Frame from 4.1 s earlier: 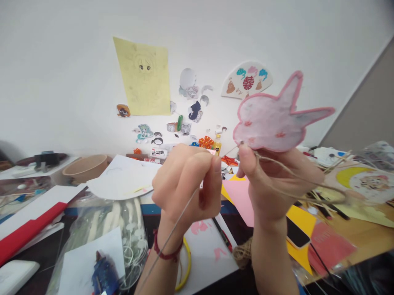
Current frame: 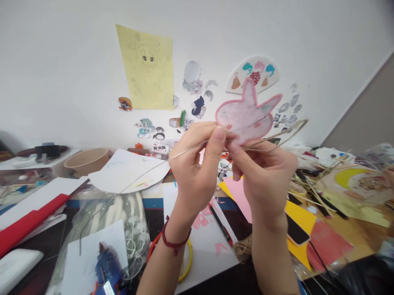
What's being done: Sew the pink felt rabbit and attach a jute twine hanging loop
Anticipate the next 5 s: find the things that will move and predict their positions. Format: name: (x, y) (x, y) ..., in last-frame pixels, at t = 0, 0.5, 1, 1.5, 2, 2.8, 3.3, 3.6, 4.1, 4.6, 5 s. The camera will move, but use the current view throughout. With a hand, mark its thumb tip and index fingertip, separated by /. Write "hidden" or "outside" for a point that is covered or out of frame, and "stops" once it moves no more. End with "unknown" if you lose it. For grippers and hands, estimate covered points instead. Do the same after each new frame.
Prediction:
pink felt rabbit: (246, 119) (246, 118) (244, 118) (251, 117) (295, 111) (289, 111) (288, 111) (289, 111) (293, 112) (287, 114) (289, 113)
length of jute twine: (275, 139) (280, 141) (278, 146) (283, 139) (329, 156) (322, 163) (323, 161) (325, 162) (327, 163) (325, 168) (324, 162)
thin silver wire: (171, 159) (174, 156) (171, 170) (176, 161) (175, 191) (188, 209) (189, 211) (191, 211) (191, 213) (194, 215) (188, 218)
left hand: (223, 130)/(238, 138) (225, 137)/(238, 141) (223, 140)/(235, 147) (224, 137)/(233, 142) (232, 146)/(236, 163) (231, 151)/(235, 166) (228, 153)/(234, 166) (228, 151)/(238, 167) (228, 154)/(236, 165) (228, 154)/(236, 168) (226, 154)/(236, 171)
right hand: (227, 146)/(233, 147) (230, 145)/(237, 148) (228, 147)/(235, 150) (235, 145)/(241, 147) (258, 141)/(256, 148) (256, 139)/(252, 147) (254, 141)/(255, 147) (255, 141)/(253, 150) (258, 140)/(253, 152) (253, 142)/(252, 151) (252, 142)/(252, 151)

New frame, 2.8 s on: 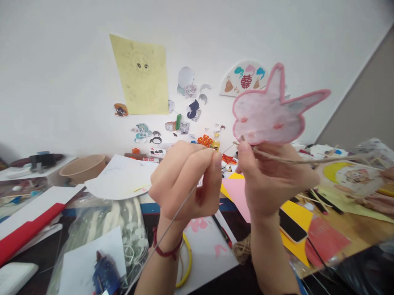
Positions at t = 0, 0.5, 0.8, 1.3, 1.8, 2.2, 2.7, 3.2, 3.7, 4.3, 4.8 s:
pink felt rabbit: (271, 115) (270, 114) (271, 115) (273, 115) (269, 117) (271, 116) (270, 117) (271, 120) (260, 119) (242, 118) (215, 127)
length of jute twine: (302, 161) (302, 159) (303, 161) (304, 161) (302, 166) (301, 161) (304, 167) (299, 176) (295, 154) (277, 143) (237, 148)
thin silver wire: (179, 211) (180, 213) (181, 213) (182, 215) (184, 217) (178, 219) (190, 220) (196, 217) (169, 205) (142, 144) (167, 122)
left hand: (219, 154)/(222, 168) (216, 155)/(222, 167) (215, 154)/(225, 169) (215, 156)/(223, 167) (216, 157)/(223, 170) (214, 157)/(223, 173) (214, 157)/(218, 177) (215, 158)/(222, 173) (214, 154)/(220, 173) (184, 141)/(186, 164) (199, 136)/(196, 149)
right hand: (243, 141)/(241, 149) (242, 143)/(243, 148) (243, 143)/(241, 151) (246, 142)/(242, 153) (241, 144)/(240, 153) (240, 144)/(241, 152) (243, 142)/(240, 154) (243, 142)/(238, 153) (238, 148)/(242, 147) (235, 145)/(240, 148) (213, 146)/(216, 150)

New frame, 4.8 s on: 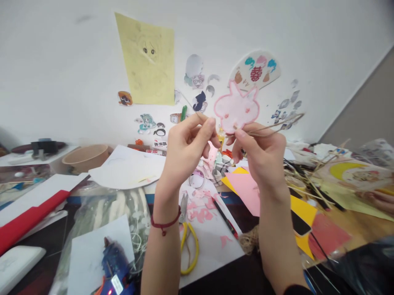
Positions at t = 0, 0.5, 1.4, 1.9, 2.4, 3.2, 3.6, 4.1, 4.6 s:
pink felt rabbit: (237, 111) (209, 115) (209, 142) (217, 148) (225, 141) (224, 139) (237, 138) (236, 141) (237, 141)
length of jute twine: (272, 129) (234, 134) (244, 192) (244, 192) hidden hidden hidden hidden hidden
thin silver wire: (188, 102) (177, 90) (194, 98) (202, 102) (138, 88) (181, 140) (142, 119) (135, 101) (136, 111)
left hand: (222, 119)/(216, 134) (207, 122)/(202, 135) (199, 144)/(198, 154) (202, 134)/(203, 147) (195, 113)/(198, 127) (214, 114)/(208, 115) (222, 119)/(215, 126) (230, 127)/(220, 132) (226, 126)/(226, 135)
right hand: (234, 132)/(235, 137) (217, 139)/(216, 143) (213, 166)/(209, 141) (208, 151)/(211, 151) (219, 137)/(226, 139) (222, 132)/(225, 129) (235, 131)/(238, 135) stops

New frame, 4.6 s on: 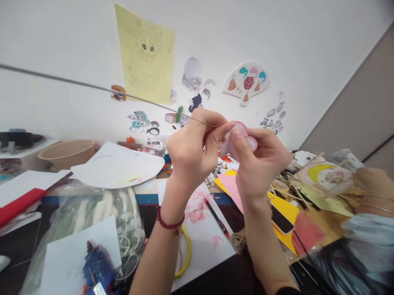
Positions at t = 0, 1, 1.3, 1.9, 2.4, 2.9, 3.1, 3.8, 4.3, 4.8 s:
pink felt rabbit: (237, 138) (233, 139) (230, 136) (233, 138) (240, 138) (234, 141) (239, 136) (245, 131) stops
thin silver wire: (142, 99) (175, 131) (170, 130) (195, 130) (198, 112) (208, 132) (231, 135) (244, 127) stops
left hand: (230, 122)/(229, 130) (229, 120)/(224, 134) (232, 121)/(225, 134) (234, 125)/(225, 133) (183, 106)/(198, 102) (199, 118)/(222, 126) (233, 123)/(234, 147) (244, 133)/(240, 149) (245, 132)/(237, 151) (243, 132)/(236, 150)
right hand: (235, 129)/(237, 133) (229, 132)/(226, 130) (228, 130)/(226, 127) (241, 124)/(239, 125) (244, 128)/(244, 132) (234, 128)/(233, 133) (242, 124)/(243, 125) (251, 126)/(246, 124) stops

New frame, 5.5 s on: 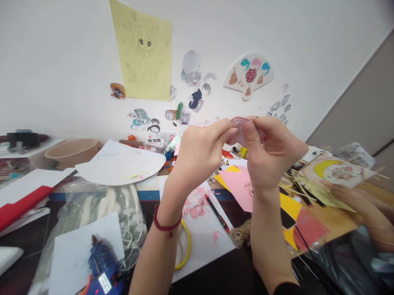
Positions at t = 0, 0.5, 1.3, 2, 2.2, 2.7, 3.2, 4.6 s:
pink felt rabbit: (238, 130) (238, 131) (239, 131) (239, 133) (244, 134) (240, 139) (237, 137) (243, 141)
thin silver wire: (236, 124) (238, 123) (238, 124) (207, 118) (205, 118) (243, 130) (247, 115) (264, 107)
left hand: (237, 128)/(229, 147) (239, 129)/(231, 148) (239, 130)/(230, 148) (231, 132)/(227, 146) (248, 133)/(236, 135) (239, 122)/(233, 128) (243, 114)/(232, 127) (253, 115)/(235, 147)
right hand: (244, 125)/(242, 124) (245, 125)/(242, 123) (246, 125)/(243, 125) (245, 126)/(242, 125) (252, 124)/(247, 123) (254, 124)/(247, 127) (242, 125)/(238, 124) (244, 121)/(242, 124)

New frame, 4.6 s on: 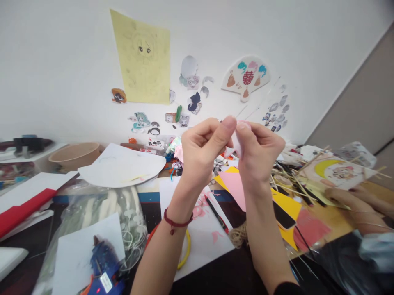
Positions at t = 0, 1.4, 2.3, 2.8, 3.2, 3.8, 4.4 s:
pink felt rabbit: (236, 143) (246, 136) (215, 152) (228, 146) (230, 148) (235, 146) (238, 144)
thin silver wire: (252, 111) (278, 106) (219, 101) (231, 77) (243, 121) (289, 151) (287, 165)
left hand: (239, 118)/(227, 148) (238, 124)/(232, 135) (219, 116)/(217, 127) (234, 122)/(238, 126) (238, 132)/(233, 137) (249, 137)/(233, 149) (259, 139)/(236, 154)
right hand: (237, 123)/(235, 126) (255, 119)/(252, 123) (209, 144)/(208, 151) (232, 125)/(227, 127) (232, 126)/(227, 132) (238, 124)/(235, 145) (250, 121)/(251, 153)

